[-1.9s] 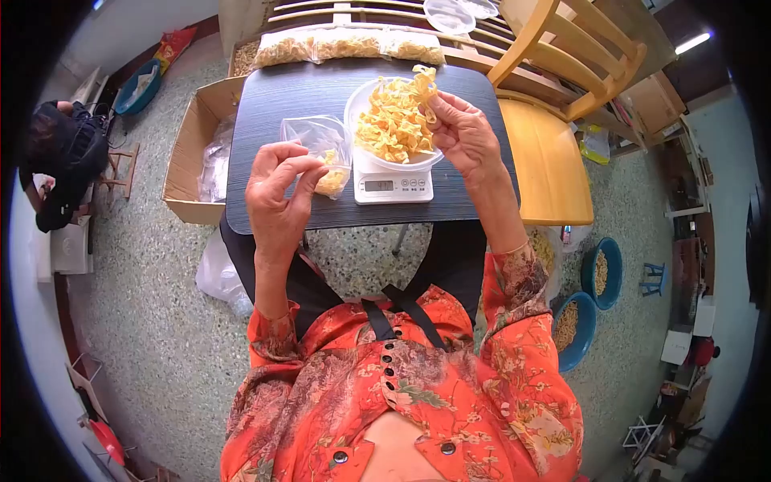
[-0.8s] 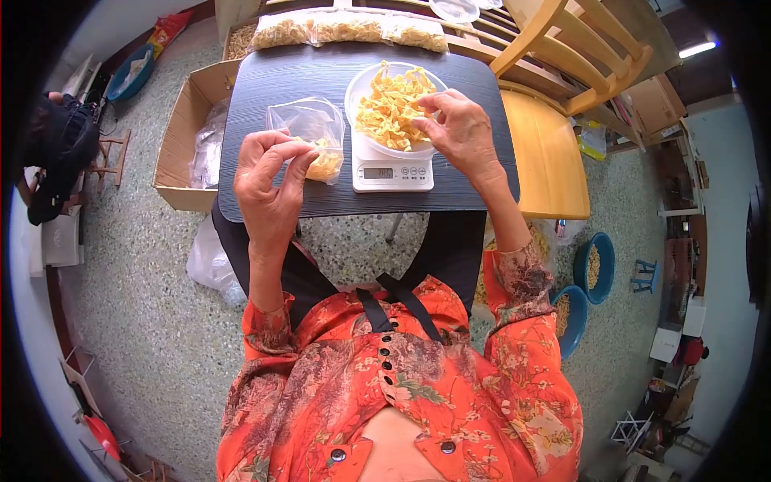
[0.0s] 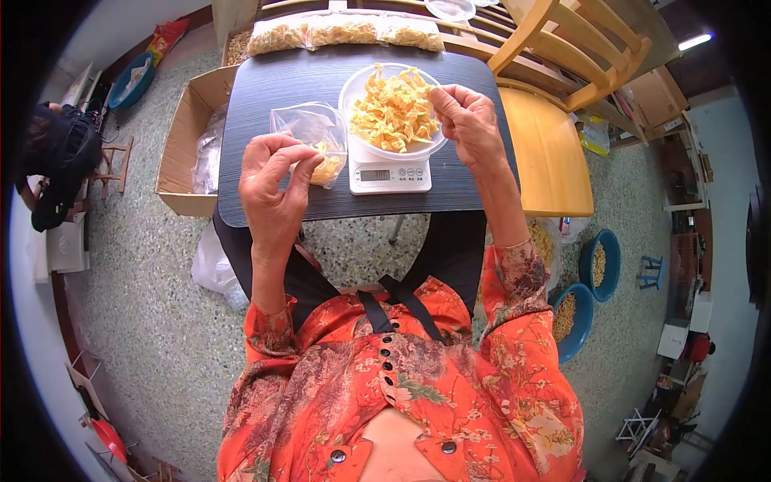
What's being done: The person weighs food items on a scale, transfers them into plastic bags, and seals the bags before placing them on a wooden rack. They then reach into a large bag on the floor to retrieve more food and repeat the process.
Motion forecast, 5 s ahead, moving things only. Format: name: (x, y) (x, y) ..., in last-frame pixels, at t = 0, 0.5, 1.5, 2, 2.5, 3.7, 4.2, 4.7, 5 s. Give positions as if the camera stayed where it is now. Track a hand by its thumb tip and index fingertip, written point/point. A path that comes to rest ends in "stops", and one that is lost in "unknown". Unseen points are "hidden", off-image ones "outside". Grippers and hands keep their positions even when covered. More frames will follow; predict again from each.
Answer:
clump of yellow dried food strips: hidden hidden hidden hidden hidden hidden (448, 71) (337, 112) hidden
left hand: (318, 160)/(312, 151) (324, 159)/(319, 150) (310, 161)/(305, 153) (317, 161)/(311, 152) (334, 164)/(329, 156) (320, 163)/(315, 154) (325, 164)/(319, 157) (332, 162)/(327, 153) (319, 163)/(313, 154)
right hand: (430, 89)/(427, 100) (430, 76)/(423, 93) (422, 108)/(427, 93) (426, 98)/(431, 96) (397, 88)/(396, 88) (400, 102)/(406, 94) (450, 71)/(445, 73) (348, 123)/(350, 111) (393, 98)/(385, 89)

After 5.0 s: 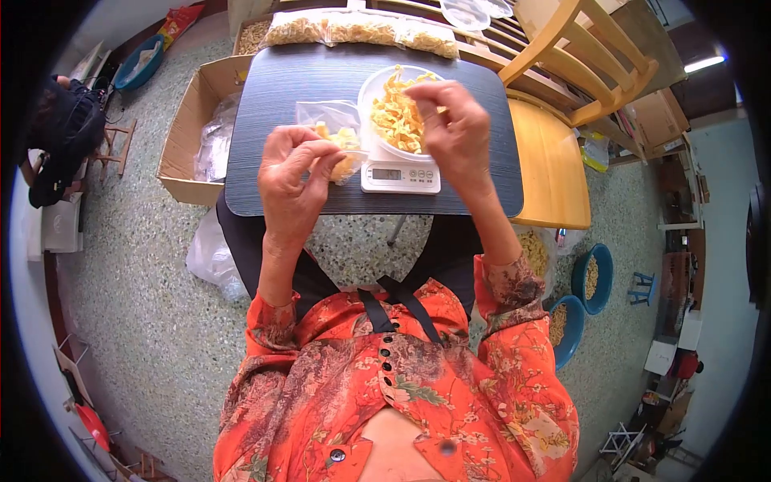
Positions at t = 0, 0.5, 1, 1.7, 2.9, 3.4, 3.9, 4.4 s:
right hand: (418, 99)/(411, 90) (422, 106)/(420, 88) (427, 99)/(427, 88) (390, 99)/(385, 95) (428, 114)/(430, 114) (456, 92)/(451, 93) (465, 79)/(457, 78) (376, 116)/(371, 107)

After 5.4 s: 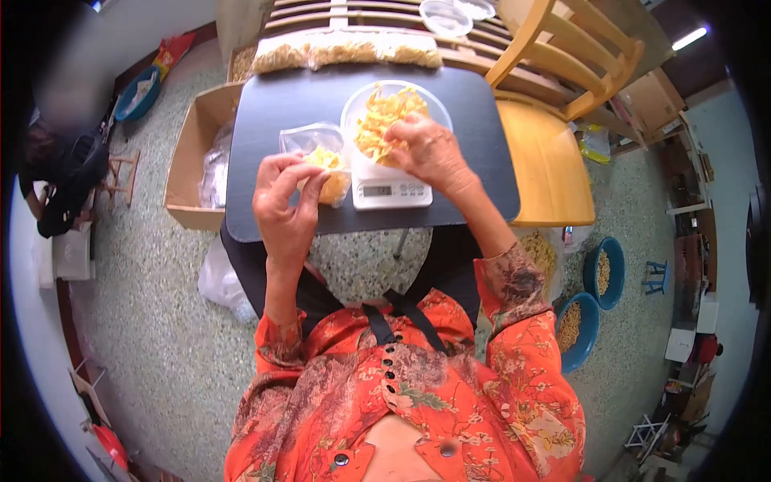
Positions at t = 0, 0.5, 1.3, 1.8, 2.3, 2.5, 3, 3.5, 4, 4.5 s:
small clear zip bag: (318, 161) (313, 167) (316, 168) (321, 161) (319, 162) (317, 163) (317, 163) (319, 163) (307, 162) (308, 178)
clump of yellow dried food strips: hidden hidden hidden hidden hidden hidden (422, 83) (419, 72) (313, 145) hidden
right hand: (394, 152)/(392, 142) (392, 143)/(396, 143) (401, 124)/(412, 123) (413, 106)/(417, 118) (401, 125)/(410, 122) (402, 119)/(409, 120) (431, 95)/(433, 97) (432, 80)/(433, 81) (332, 154)/(339, 144) (325, 156)/(331, 151)

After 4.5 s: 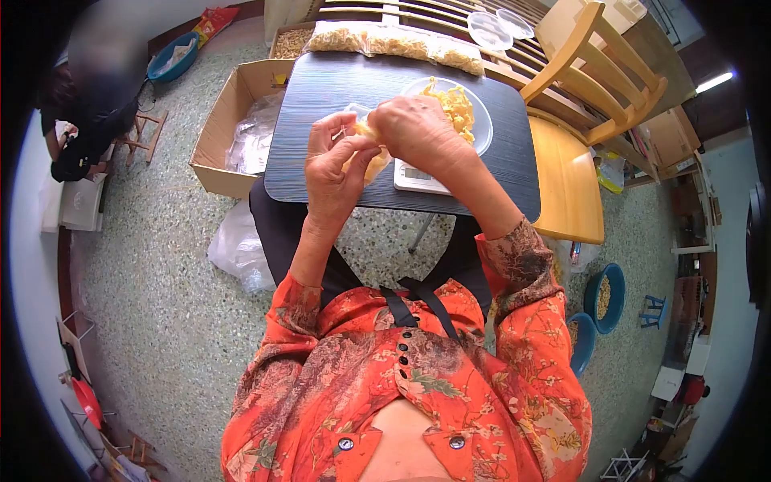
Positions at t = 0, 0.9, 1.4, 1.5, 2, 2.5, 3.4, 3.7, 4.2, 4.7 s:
small clear zip bag: (367, 145) (353, 148) (358, 149) (357, 149) (352, 145) (351, 169) (348, 141) (361, 136) (351, 129) (362, 132)
left hand: (376, 147)/(374, 139) (347, 151)/(342, 146) (347, 152)/(344, 140) (349, 150)/(349, 143) (344, 170)/(344, 161) (361, 208)/(360, 196) (345, 149)/(340, 136) (352, 141)/(352, 130) (353, 144)/(356, 135) (354, 142)/(359, 131)
right hand: (384, 129)/(389, 126) (361, 119)/(376, 112) (376, 106)/(377, 106) (374, 117)/(378, 112) (340, 192)/(350, 149) (363, 235)/(358, 201) (368, 141)/(372, 135) (378, 128)/(376, 123) (365, 106)/(375, 103) (375, 104)/(383, 105)

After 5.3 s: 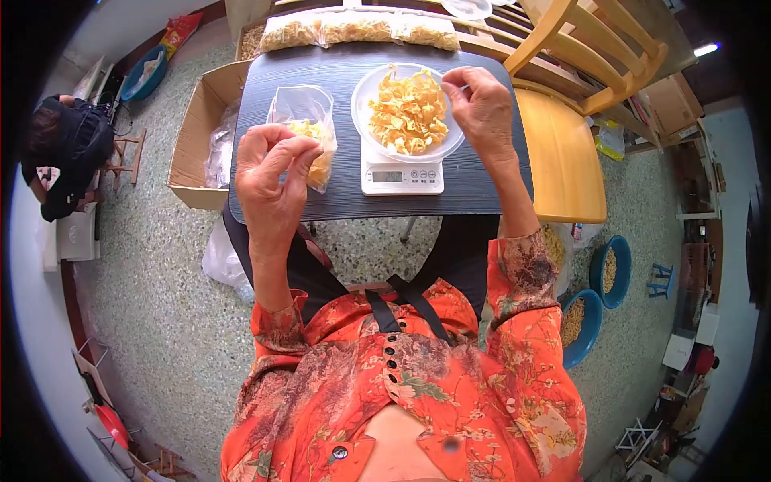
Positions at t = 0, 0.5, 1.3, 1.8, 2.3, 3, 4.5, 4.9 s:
small clear zip bag: (306, 134) (320, 133) (319, 134) (325, 125) (314, 130) (319, 130) (313, 132) (321, 129)
clump of yellow dried food strips: hidden hidden (419, 87) (369, 94) hidden hidden hidden hidden
left hand: (319, 153)/(312, 143) (329, 157)/(325, 147) (330, 157)/(329, 144) (338, 155)/(337, 141) (322, 156)/(320, 145) (334, 158)/(328, 147) (327, 154)/(323, 145) (334, 154)/(332, 141)
right hand: (443, 86)/(446, 80) (429, 85)/(431, 76) (423, 83)/(425, 92) (388, 86)/(388, 93) (407, 81)/(409, 74) (422, 68)/(426, 66) (406, 122)/(401, 109) (437, 74)/(444, 70)

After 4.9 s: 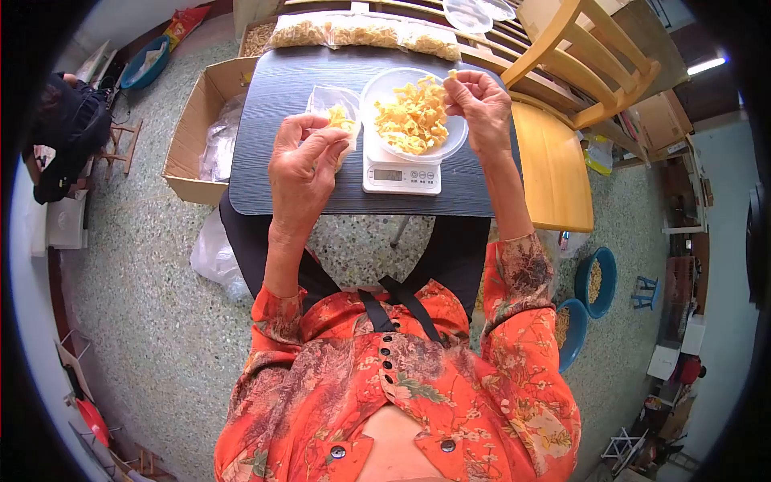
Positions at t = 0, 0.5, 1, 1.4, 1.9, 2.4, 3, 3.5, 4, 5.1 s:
clump of yellow dried food strips: hidden hidden hidden hidden hidden hidden hidden (427, 81) (364, 84) hidden
left hand: (345, 145)/(344, 133) (349, 146)/(346, 135) (329, 143)/(327, 134) (329, 140)/(326, 132) (346, 143)/(344, 134) (331, 144)/(329, 135) (333, 144)/(332, 134) (340, 146)/(340, 136) (352, 148)/(351, 137) (338, 147)/(336, 138)
right hand: (445, 79)/(450, 76) (360, 95)/(367, 88) (421, 132)/(422, 119) (415, 129)/(417, 121) (441, 85)/(432, 83) (406, 94)/(407, 90) (396, 133)/(388, 122) (424, 86)/(424, 86) (364, 92)/(373, 79) (411, 117)/(416, 105)

